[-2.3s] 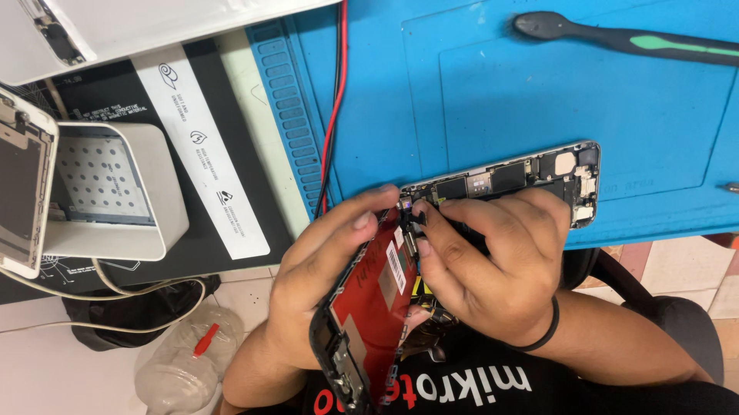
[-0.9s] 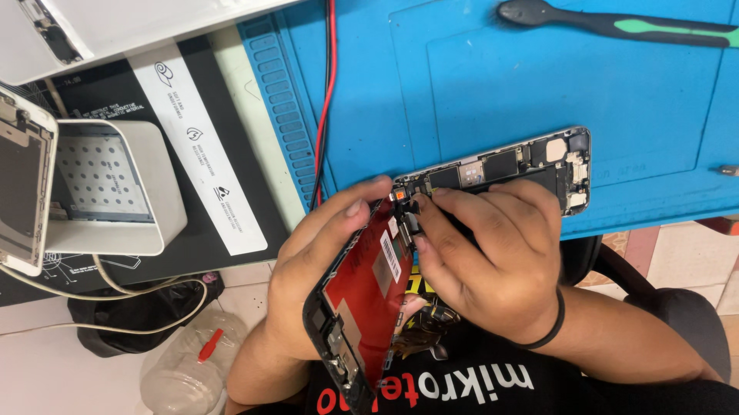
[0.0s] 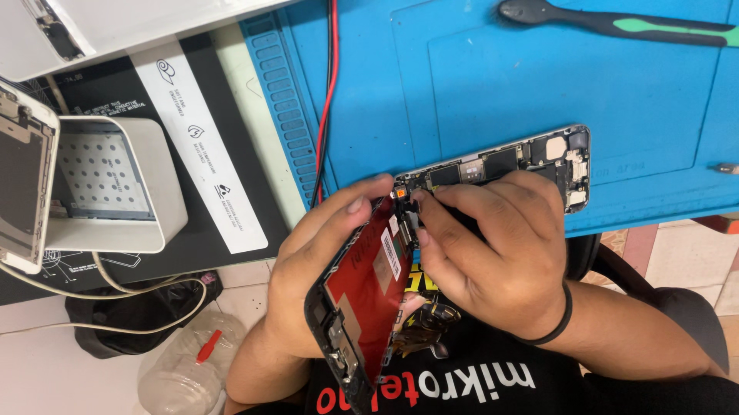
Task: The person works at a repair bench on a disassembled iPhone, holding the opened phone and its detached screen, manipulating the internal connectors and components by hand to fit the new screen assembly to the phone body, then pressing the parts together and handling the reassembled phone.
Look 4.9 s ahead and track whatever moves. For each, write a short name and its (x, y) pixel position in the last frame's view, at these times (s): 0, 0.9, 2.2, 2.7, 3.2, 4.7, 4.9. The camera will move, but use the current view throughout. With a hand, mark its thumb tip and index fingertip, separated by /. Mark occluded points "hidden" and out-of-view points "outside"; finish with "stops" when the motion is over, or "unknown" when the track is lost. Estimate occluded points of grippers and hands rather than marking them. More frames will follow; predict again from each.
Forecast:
red-backed replacement phone screen: (363, 296) (363, 292) (367, 297) (370, 301) (369, 300) (379, 299) (383, 298)
right hand: (425, 229)/(424, 205) (426, 228)/(421, 201) (431, 232)/(424, 200) (428, 220)/(423, 191) (433, 224)/(428, 192) (438, 207)/(428, 194) (439, 203)/(427, 193)

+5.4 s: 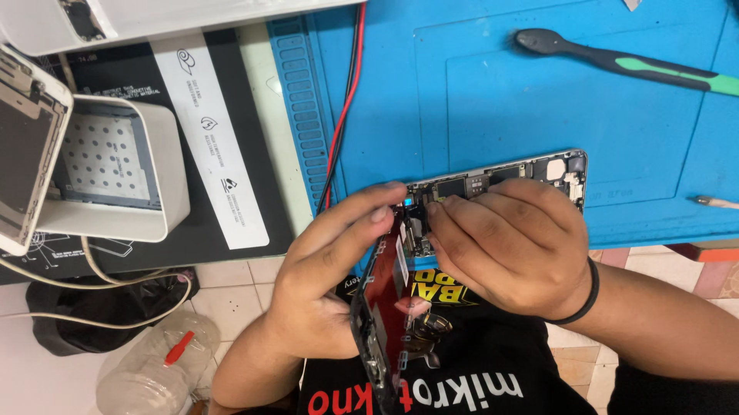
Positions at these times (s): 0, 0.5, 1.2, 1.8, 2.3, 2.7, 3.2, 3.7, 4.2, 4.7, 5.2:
red-backed replacement phone screen: (382, 309) (382, 305) (373, 299) (389, 305) (389, 306) (383, 302) (376, 299) (378, 301) (380, 304) (364, 298) (371, 297)
left hand: (422, 305)/(393, 210) (424, 307)/(394, 209) (423, 305)/(388, 212) (426, 307)/(399, 210) (427, 304)/(398, 209) (425, 307)/(393, 208) (426, 304)/(391, 206) (426, 303)/(389, 208) (426, 305)/(388, 211) (423, 308)/(378, 204) (422, 311)/(381, 208)
right hand: (441, 221)/(433, 210) (435, 229)/(435, 223) (496, 212)/(499, 190) (446, 246)/(436, 214) (437, 241)/(431, 212) (431, 241)/(429, 207) (425, 240)/(429, 204) (429, 244)/(424, 206) (432, 255)/(432, 218) (450, 231)/(451, 207) (439, 233)/(436, 209)

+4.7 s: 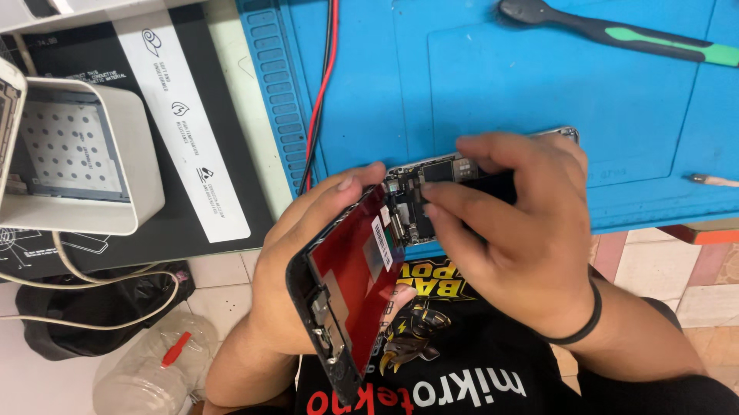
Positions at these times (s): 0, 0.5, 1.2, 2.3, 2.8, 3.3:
right hand: (436, 214)/(436, 188) (425, 217)/(420, 190) (422, 212)/(422, 188) (417, 199)/(416, 178) (428, 197)/(426, 175) (433, 198)/(432, 181)

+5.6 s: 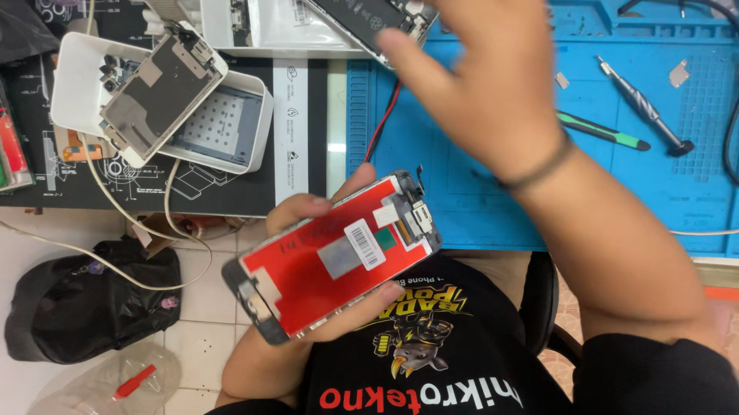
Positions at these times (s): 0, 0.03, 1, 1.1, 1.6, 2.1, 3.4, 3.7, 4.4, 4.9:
red-backed replacement phone screen: (333, 256) (332, 259) (437, 247) (450, 226) (448, 199) (445, 201) (437, 262) (431, 270) (423, 272) (427, 277)
left hand: (393, 290)/(332, 205) (396, 291)/(330, 209) (459, 273)/(471, 186) (466, 257)/(482, 165) (472, 242)/(479, 159) (469, 242)/(479, 162) (483, 299)/(474, 224) (476, 311)/(470, 233) (465, 313)/(458, 233) (469, 317)/(461, 234)
right hand: (407, 56)/(419, 16) (407, 56)/(419, 16) (520, 220)/(535, 197) (510, 221)/(519, 198) (481, 215)/(491, 183) (472, 216)/(491, 180) (533, 248)/(565, 217) (529, 250)/(553, 221) (529, 247)/(552, 227) (529, 253)/(550, 234)

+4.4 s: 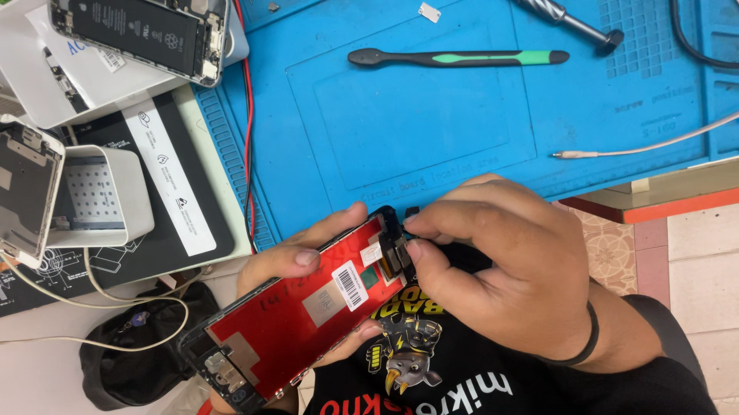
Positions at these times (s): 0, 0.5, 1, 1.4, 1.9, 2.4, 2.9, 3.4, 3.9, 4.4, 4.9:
red-backed replacement phone screen: (298, 309) (302, 314) (295, 316) (304, 295) (323, 279) (328, 283) (316, 291) (310, 304) (300, 304) (306, 300) (306, 300)
left hand: (373, 332)/(322, 256) (376, 336)/(326, 255) (372, 339)/(316, 250) (352, 364)/(343, 235) (353, 364)/(372, 224) (359, 364)/(373, 233) (346, 372)/(366, 240) (342, 385)/(371, 256) (338, 392)/(371, 262) (337, 389)/(382, 257) (336, 390)/(379, 256)
right hand: (414, 244)/(421, 220) (418, 251)/(425, 227) (421, 267)/(427, 237) (469, 309)/(456, 285) (491, 331)/(457, 301) (505, 333)/(467, 303) (471, 344)/(455, 317) (460, 381)/(444, 357) (466, 367)/(441, 353) (463, 369)/(447, 351) (463, 363)/(443, 351)

